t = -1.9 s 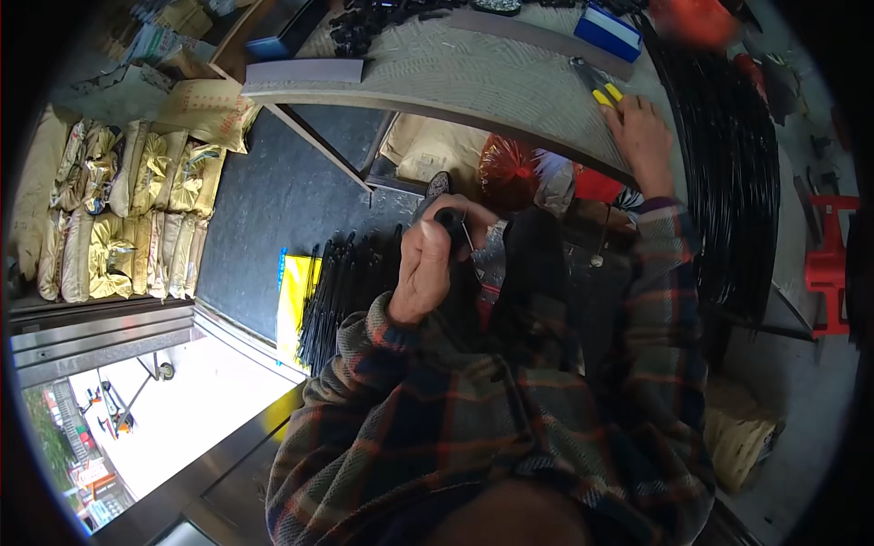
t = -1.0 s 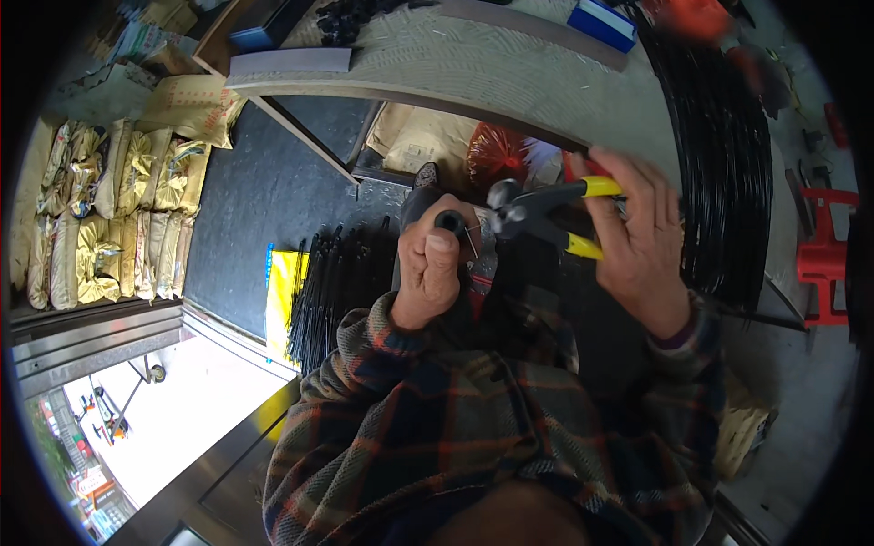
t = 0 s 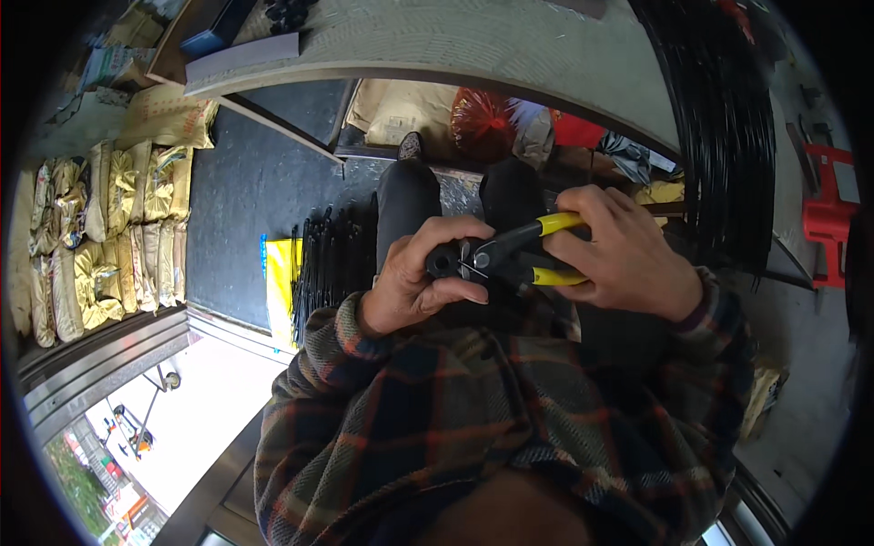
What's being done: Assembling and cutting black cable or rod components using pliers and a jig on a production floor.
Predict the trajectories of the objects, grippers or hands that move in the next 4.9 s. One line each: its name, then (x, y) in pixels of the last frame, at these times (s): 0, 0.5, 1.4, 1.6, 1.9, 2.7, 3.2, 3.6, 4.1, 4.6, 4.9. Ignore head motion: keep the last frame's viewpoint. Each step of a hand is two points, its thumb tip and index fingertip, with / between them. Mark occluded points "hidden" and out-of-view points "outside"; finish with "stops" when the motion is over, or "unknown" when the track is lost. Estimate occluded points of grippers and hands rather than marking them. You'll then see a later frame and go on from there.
yellow-handled end-cutting pliers: (522, 253) (544, 296) (512, 223) (496, 217) (513, 47) outside (468, 76) (506, 171) (496, 169) (421, 164) (458, 202)
black rib assembly with round hub: (444, 261) (465, 287) (434, 232) (424, 211) (394, 189) (369, 169) (369, 178) (394, 238) (375, 240) (350, 213) (358, 215)
left hand: (488, 318)/(482, 234) (480, 338)/(510, 258) (469, 269)/(468, 201) (419, 221)/(444, 178) (378, 195)/(422, 166) (350, 167)/(403, 163) (317, 182)/(408, 170) (365, 253)/(427, 214) (337, 261)/(406, 215) (321, 225)/(385, 197) (327, 231)/(397, 195)
right hand: (559, 292)/(553, 238) (590, 352)/(550, 294) (548, 234)/(535, 202) (512, 233)/(509, 209) (493, 84)/(481, 86) outside (397, 184)/(405, 163) (422, 251)/(420, 233) (397, 244)/(400, 227) (397, 208)/(396, 183) (497, 197)/(484, 182)

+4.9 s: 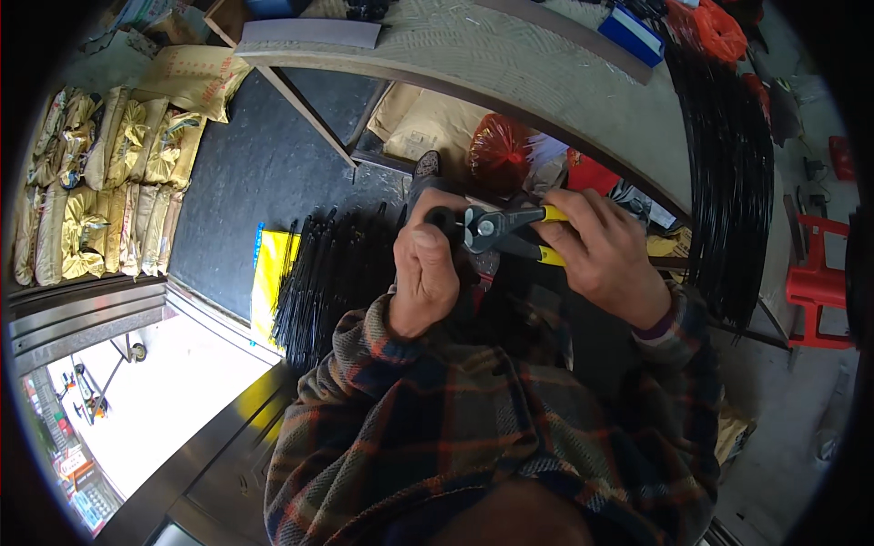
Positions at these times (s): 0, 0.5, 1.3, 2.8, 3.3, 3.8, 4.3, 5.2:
yellow-handled end-cutting pliers: (526, 231) (547, 223) (579, 263) (627, 104) stops
black rib assembly with round hub: (440, 222) (453, 227) (481, 246) hidden hidden hidden hidden hidden
bundle of thin black ribs: hidden hidden hidden hidden hidden hidden (723, 165) (840, 203)
left hand: (426, 232)/(467, 212) (442, 237)/(482, 202) (468, 254)/(511, 233) (472, 239)/(468, 212) (470, 229)/(467, 212) (474, 231)/(472, 215) (470, 229)/(471, 218) (711, 227)/(712, 164)
right hand: (556, 233)/(548, 217) (592, 215)/(587, 189) (600, 290)/(590, 277) (576, 4)/(573, 3) (674, 143)/(683, 137) (696, 159)/(715, 169) (709, 151)/(706, 165) (834, 204)/(827, 212)

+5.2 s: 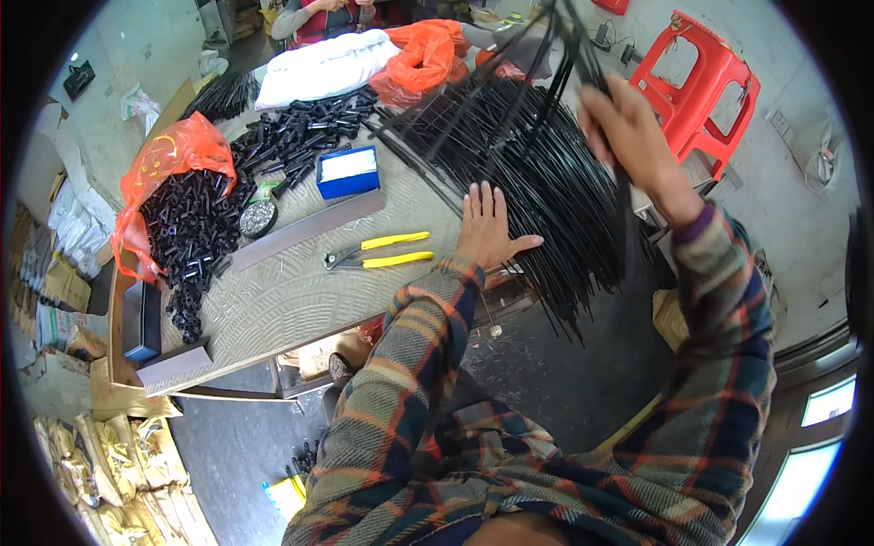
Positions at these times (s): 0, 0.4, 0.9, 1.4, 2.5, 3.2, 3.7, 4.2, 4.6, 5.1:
bundle of thin black ribs: (590, 82) (463, 82) (332, 139) (322, 268) (326, 255) (286, 296) (332, 352) (321, 294) (330, 320) (318, 300)
left hand: (538, 239)/(496, 188) (486, 393)/(491, 370) (355, 145)/(352, 155) (293, 229)/(317, 237) (313, 228)/(329, 203) (231, 226)/(267, 208) (288, 299)/(306, 268) (293, 211)/(299, 193) (316, 363)/(295, 284) (348, 334)/(329, 278)
right hand: (585, 95)/(589, 112) (454, 76)/(453, 74) (370, 188)/(371, 165) (341, 246)/(330, 261) (350, 269)/(342, 267) (286, 321)/(292, 329) (363, 403)/(343, 405) (339, 372)/(327, 372) (353, 369)/(345, 374) (368, 310)/(363, 302)

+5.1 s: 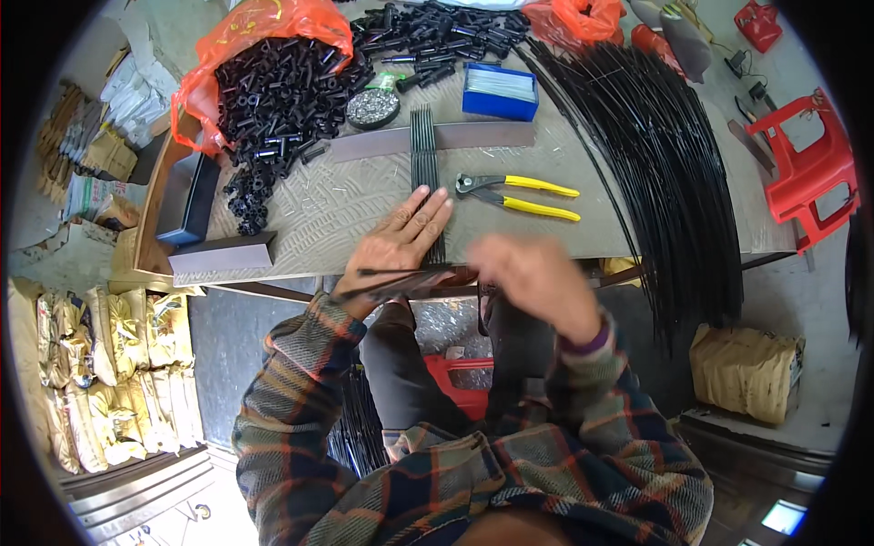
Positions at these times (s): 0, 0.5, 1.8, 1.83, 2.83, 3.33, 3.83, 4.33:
bundle of thin black ribs: (427, 225) (430, 221) (427, 234) (428, 235) (428, 238) (433, 242) (432, 244) (431, 252)
left hand: (450, 274)/(450, 204) (425, 265)/(452, 204) (418, 247)/(442, 196) (421, 248)/(442, 196) (413, 251)/(445, 195) (435, 271)/(449, 196) (423, 264)/(449, 198) (437, 273)/(447, 209)
right hand: (489, 256)/(482, 244) (503, 85)/(506, 86) (458, 114)/(450, 111) (458, 113)/(449, 111) (457, 108)/(447, 106) (456, 109)/(449, 106) (456, 111)/(455, 106) (508, 77)/(508, 77)

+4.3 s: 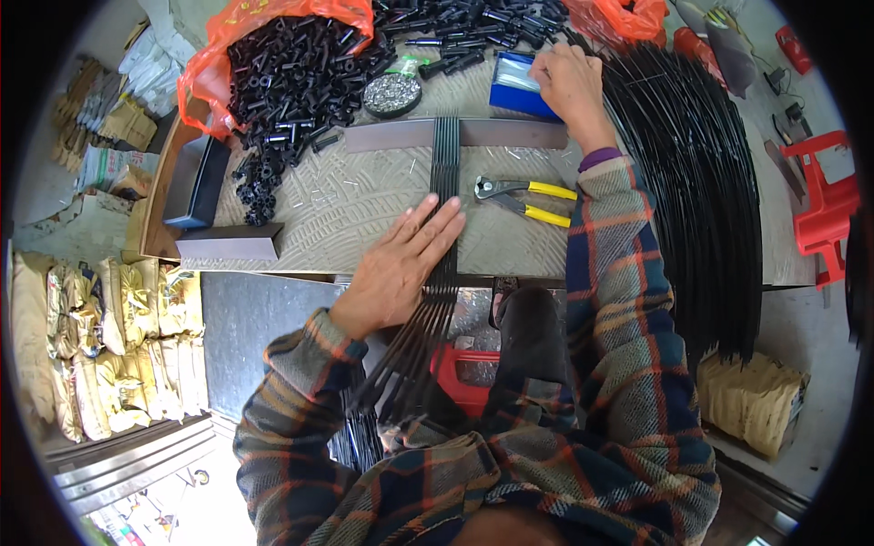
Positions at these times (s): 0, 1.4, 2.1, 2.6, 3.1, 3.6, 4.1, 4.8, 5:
bundle of thin black ribs: (441, 259) (443, 258) (440, 256) (446, 247) (440, 298) (447, 331) (447, 358) (446, 283) (467, 326)
thin silver wire: hidden (450, 118) (447, 118) (448, 98) hidden hidden hidden hidden hidden
thin silver wire: hidden hidden hidden hidden hidden (499, 274) (491, 320) hidden hidden
left hand: (447, 281)/(461, 215) (467, 310)/(458, 223) (466, 314)/(458, 223) (468, 282)/(468, 210) (476, 306)/(482, 189) (468, 290)/(499, 243) (473, 301)/(501, 263) (475, 316)/(484, 226) (474, 294)/(493, 246)
right hand: (540, 70)/(540, 70) (470, 110)/(462, 109) (474, 106)/(476, 106) (532, 65)/(537, 66) (598, 285)/(581, 262) (550, 291)/(521, 285) (569, 300)/(527, 313) (491, 394)/(491, 399) (574, 491)/(569, 491)

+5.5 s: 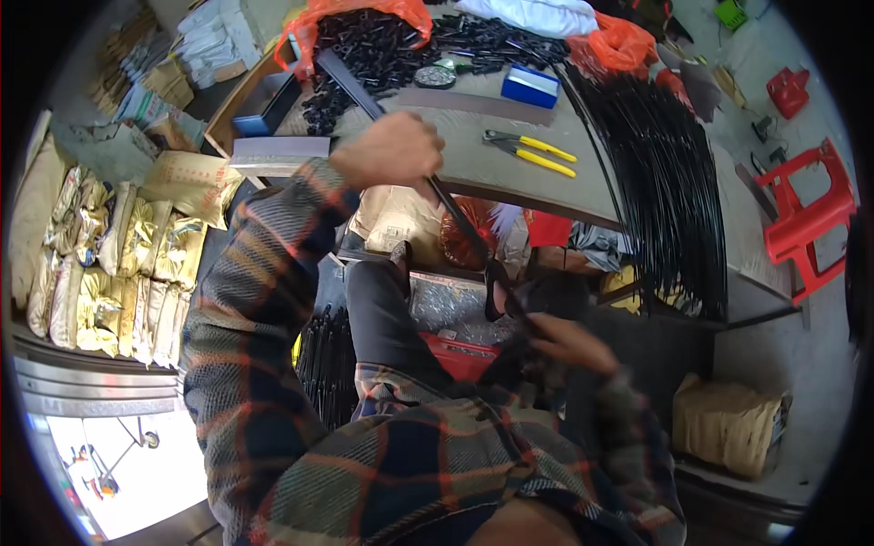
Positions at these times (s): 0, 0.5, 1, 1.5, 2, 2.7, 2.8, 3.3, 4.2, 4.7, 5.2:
bundle of thin black ribs: (437, 191) (466, 251) (457, 268) (474, 298) (458, 325) (439, 302) (438, 309) (444, 322) (475, 335) stops
thin silver wire: hidden hidden (459, 246) (459, 236) (454, 241) (445, 232) (444, 233) (448, 237) (485, 248) stops
thin silver wire: hidden hidden hidden (472, 231) (459, 232) (450, 225) (448, 225) (450, 229) (490, 241) stops
long black plastic sleeve: hidden hidden hidden hidden hidden (455, 49) (441, 115) (460, 136) (503, 190) (502, 202) (499, 199)
left hand: (433, 197)/(429, 170) (460, 295)/(464, 278) (468, 256)/(479, 255) (471, 244)/(485, 252) (464, 250)/(476, 252) (446, 238)/(456, 246) (445, 238)/(456, 246) (449, 243)/(459, 250) (471, 260)/(471, 252) (475, 264)/(466, 251) (469, 258)/(461, 244)
right hand: (533, 348)/(528, 323) (456, 316)/(450, 300) (462, 330)/(463, 327) (491, 218)/(481, 213) (509, 165)/(507, 162) (464, 70)/(466, 67) (445, 105)/(450, 103) (396, 96)/(398, 87) (474, 205)/(465, 204) (471, 224)/(460, 219) (468, 216)/(456, 213)

